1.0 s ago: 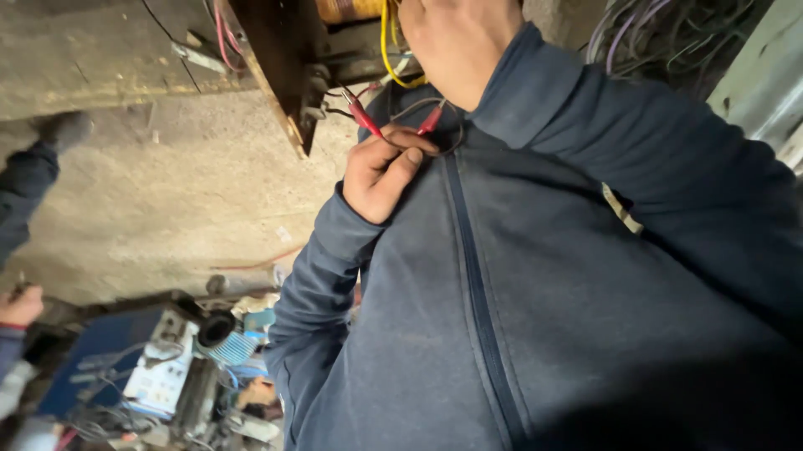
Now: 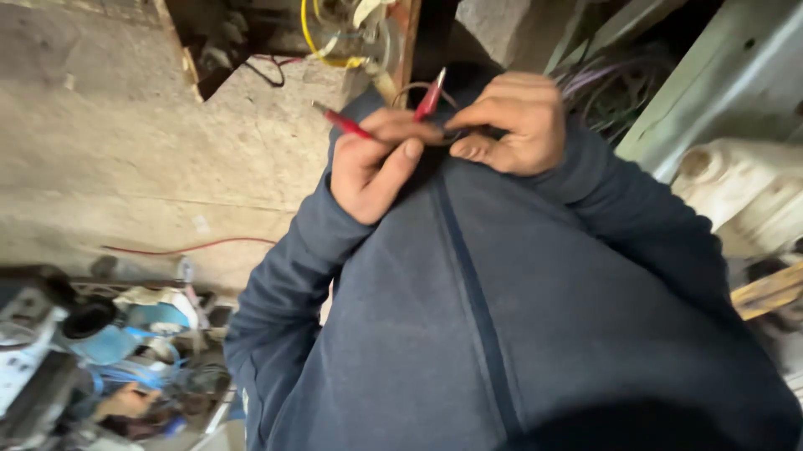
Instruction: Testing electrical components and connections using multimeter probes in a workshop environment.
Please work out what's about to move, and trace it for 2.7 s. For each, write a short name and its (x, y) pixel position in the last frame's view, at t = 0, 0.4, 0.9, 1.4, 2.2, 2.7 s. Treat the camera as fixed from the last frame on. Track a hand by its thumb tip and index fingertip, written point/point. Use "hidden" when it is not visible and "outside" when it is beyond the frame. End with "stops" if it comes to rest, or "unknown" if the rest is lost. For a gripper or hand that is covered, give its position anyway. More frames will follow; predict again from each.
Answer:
test lead with red alligator clips: (414, 110) (325, 114) (320, 127) (392, 60) (431, 94) (358, 22)
left hand: (415, 147)/(433, 137) (338, 138)/(356, 128) (344, 145)/(349, 129) (365, 99)/(373, 96) (362, 185)/(355, 186) (351, 45)/(334, 29)
right hand: (451, 152)/(458, 124) (360, 177)/(379, 159) (314, 141)/(318, 124) (441, 99)/(475, 87) outside outside

